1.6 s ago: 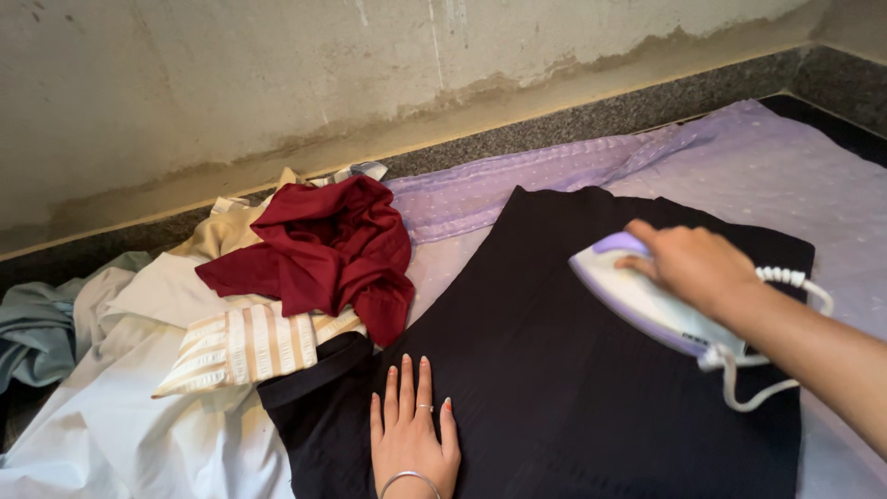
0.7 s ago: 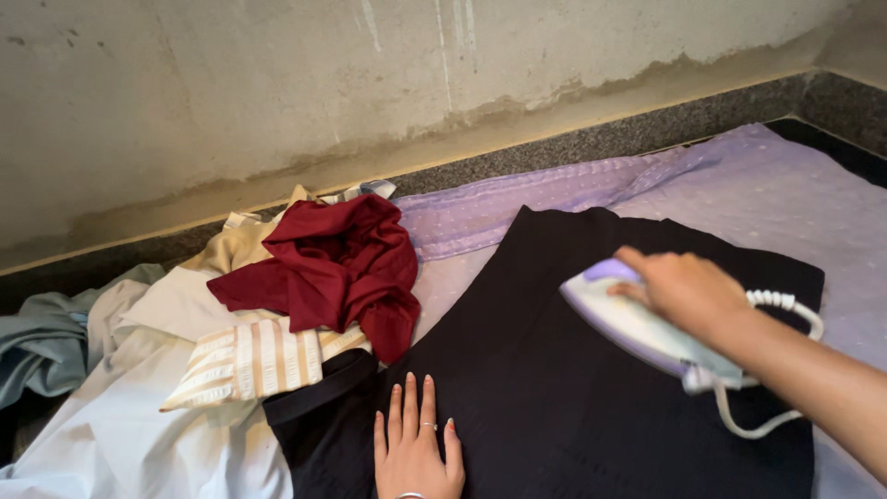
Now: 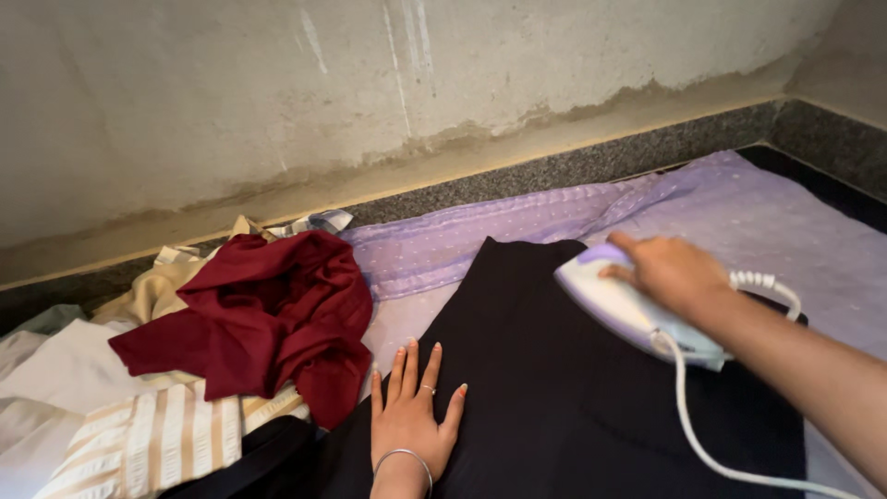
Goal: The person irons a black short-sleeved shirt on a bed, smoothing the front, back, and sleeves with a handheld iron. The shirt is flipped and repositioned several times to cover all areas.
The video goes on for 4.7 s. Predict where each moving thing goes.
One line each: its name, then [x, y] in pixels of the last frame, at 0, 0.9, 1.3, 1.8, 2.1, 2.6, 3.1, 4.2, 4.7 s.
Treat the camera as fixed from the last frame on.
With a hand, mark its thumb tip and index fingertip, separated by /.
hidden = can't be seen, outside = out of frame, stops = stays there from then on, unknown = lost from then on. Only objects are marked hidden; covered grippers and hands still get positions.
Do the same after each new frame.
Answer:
white and purple iron: [640, 308] [615, 343] [661, 267] outside outside outside outside outside outside
black short-sleeved shirt: [554, 402] [554, 402] [554, 402] [554, 402] [554, 402] [554, 402] [554, 402] [554, 402] [521, 427]
left hand: [460, 390]/[432, 344] [449, 380]/[433, 339] [447, 373]/[435, 330] [470, 432]/[448, 386] outside outside outside outside outside
right hand: [601, 275]/[613, 242] [575, 314]/[580, 280] [651, 228]/[689, 213] [865, 283]/outside [870, 350]/outside [560, 486]/[600, 448] outside outside outside

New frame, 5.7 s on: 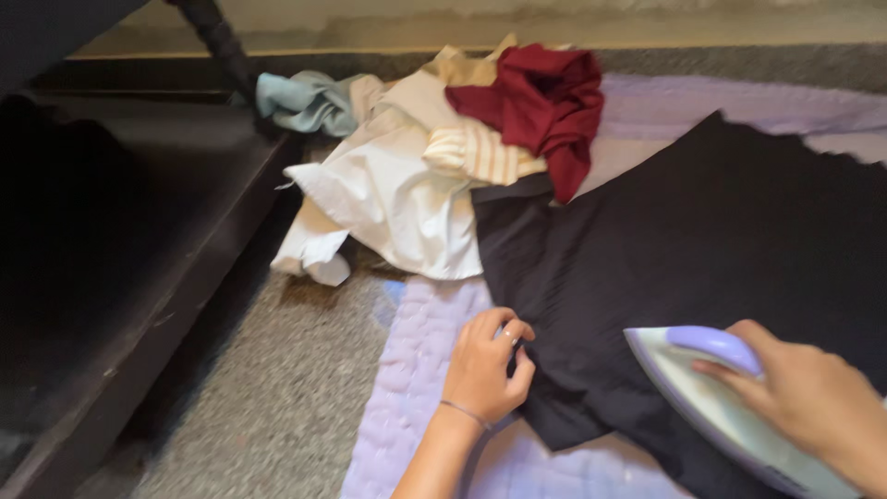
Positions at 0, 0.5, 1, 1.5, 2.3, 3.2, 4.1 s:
white and purple iron: [728, 408] [690, 373] [694, 368] [770, 314] [807, 334] [786, 295] [874, 286]
left hand: [521, 356]/[526, 339] [523, 326]/[520, 275] [562, 292]/[528, 256] [572, 289]/[545, 252] [573, 290]/[548, 253] [650, 279]/[637, 241] [643, 276]/[631, 236]
right hand: [704, 366]/[732, 349] [679, 334]/[683, 289] [681, 325]/[701, 302] [751, 262]/[794, 254] [812, 260]/[838, 244] [823, 232]/[824, 219] outside

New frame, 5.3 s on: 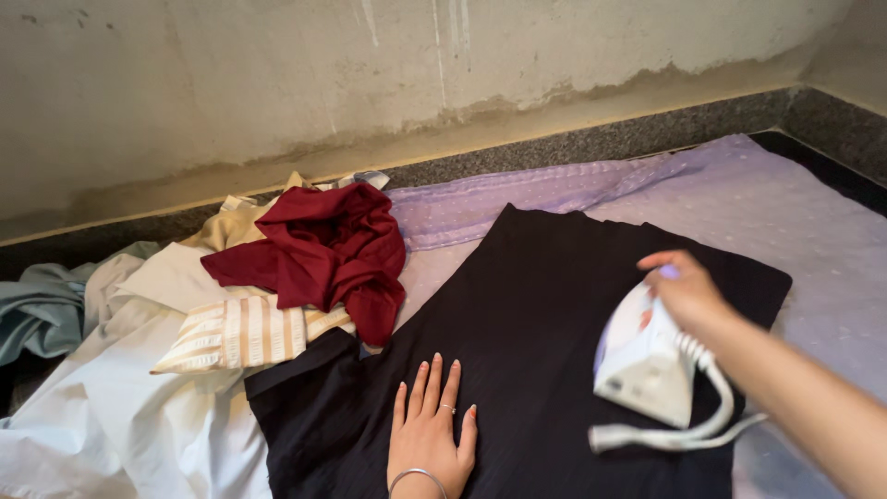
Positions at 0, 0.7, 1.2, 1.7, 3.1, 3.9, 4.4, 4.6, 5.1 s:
white and purple iron: [646, 349] [712, 312] [594, 382] [655, 299] [882, 198] outside outside outside outside
left hand: [471, 409]/[453, 358] [469, 415]/[454, 360] [469, 412]/[451, 360] [471, 414]/[450, 360] [468, 380]/[453, 334] [834, 452]/[756, 391] outside/[848, 460] [857, 498]/[827, 452] outside/[835, 454]
right hand: [647, 279]/[642, 265] [735, 246]/[734, 232] [591, 309]/[581, 290] [662, 235]/[657, 221] outside outside outside outside outside

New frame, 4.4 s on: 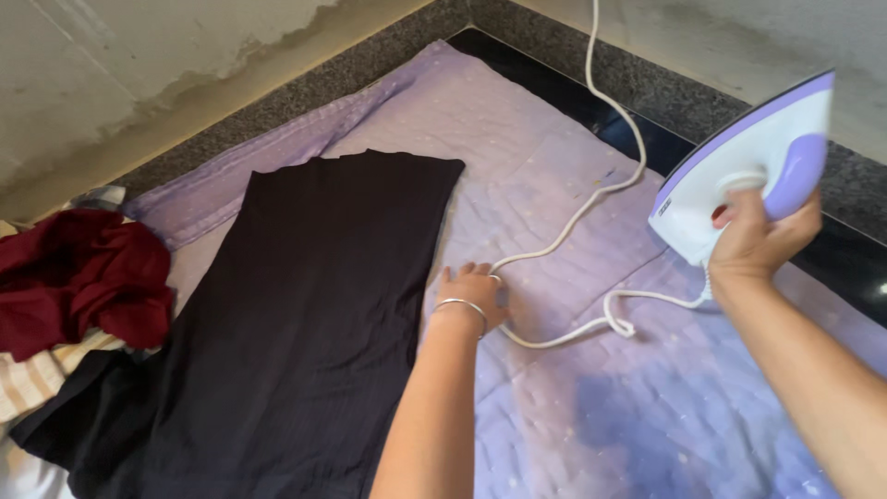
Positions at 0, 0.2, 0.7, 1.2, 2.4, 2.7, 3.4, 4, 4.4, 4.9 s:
white and purple iron: [746, 173] [732, 195] [709, 183] [721, 202] [669, 203] [662, 206] stops
black short-sleeved shirt: [305, 340] [305, 340] [305, 340] [305, 340] [305, 340] [305, 340] [305, 340] [337, 257] [296, 170] [208, 65]
left hand: [510, 312]/[502, 284] [500, 307]/[492, 284] [502, 307]/[493, 284] [506, 306]/[502, 285] [488, 283]/[473, 248] [434, 293]/[432, 251] outside [139, 399]/[140, 388] outside unknown
right hand: [739, 192]/[763, 174] [723, 217]/[748, 201] [695, 215]/[724, 214] [688, 252]/[726, 244] [643, 259]/[707, 236] [547, 282]/[580, 272] outside [292, 298]/[287, 283] [329, 116]/[308, 71] outside

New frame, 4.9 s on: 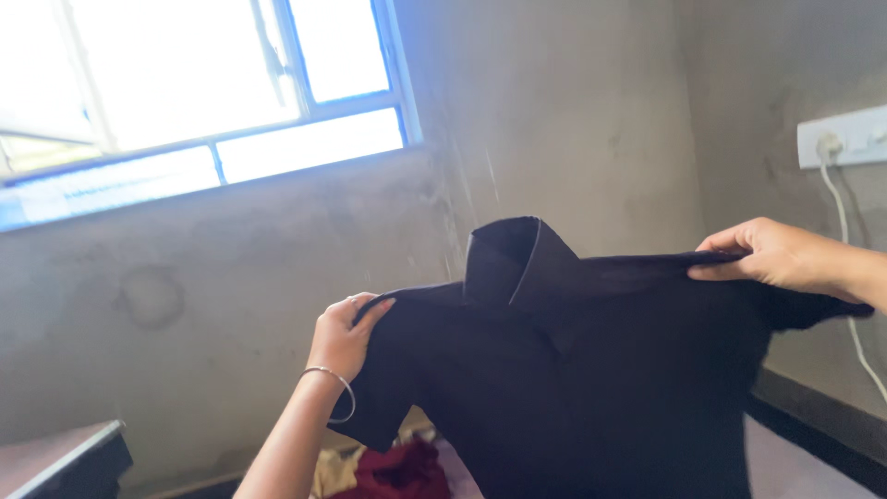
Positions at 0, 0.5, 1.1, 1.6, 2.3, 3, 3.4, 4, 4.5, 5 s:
black short-sleeved shirt: [582, 381] [520, 351] [523, 408] [530, 498] outside outside outside outside outside outside
left hand: [390, 302]/[384, 304] [298, 236]/[274, 236] [397, 247]/[394, 252] [497, 408]/[490, 397] outside outside outside outside outside outside
right hand: [688, 277]/[690, 273] [595, 266]/[594, 263] [601, 396]/[584, 386] outside/[651, 478] outside outside outside outside outside outside

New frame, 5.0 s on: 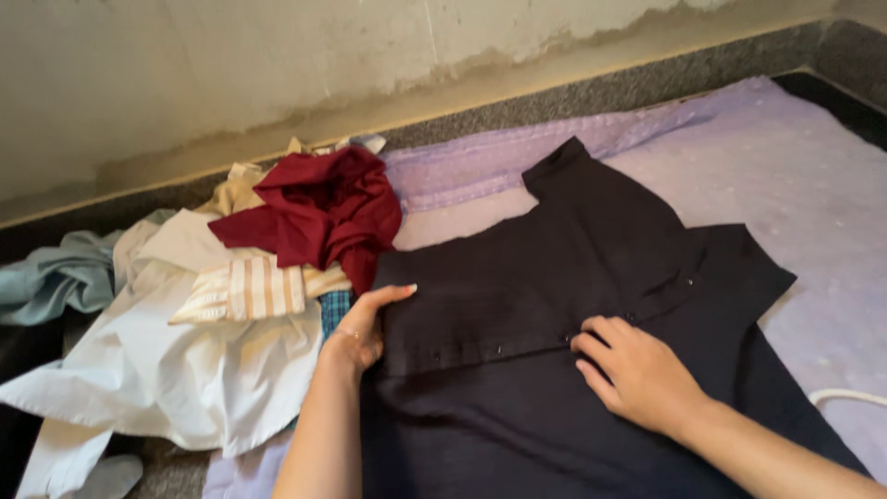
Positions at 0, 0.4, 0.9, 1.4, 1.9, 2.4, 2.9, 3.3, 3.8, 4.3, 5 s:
black short-sleeved shirt: [554, 353] [555, 345] [549, 353] [553, 363] [544, 372] [538, 341] [542, 356] [542, 357] [542, 353] [530, 351] [530, 351]
left hand: [411, 290]/[424, 296] [384, 268]/[373, 259] [380, 365]/[377, 330] [341, 445]/[316, 447] [308, 438]/[274, 418] [348, 301]/[319, 302] [360, 299]/[320, 285] [341, 271]/[327, 267] [309, 285]/[276, 265] [667, 462]/[636, 421] outside
right hand: [581, 367]/[575, 343] [579, 370]/[574, 347] [576, 395]/[571, 353] outside/[540, 496] outside/[531, 470] [745, 283]/[753, 304] [733, 300]/[754, 298] [734, 302]/[760, 302] [723, 303]/[784, 273] [705, 358]/[727, 332] [807, 433]/[820, 409]

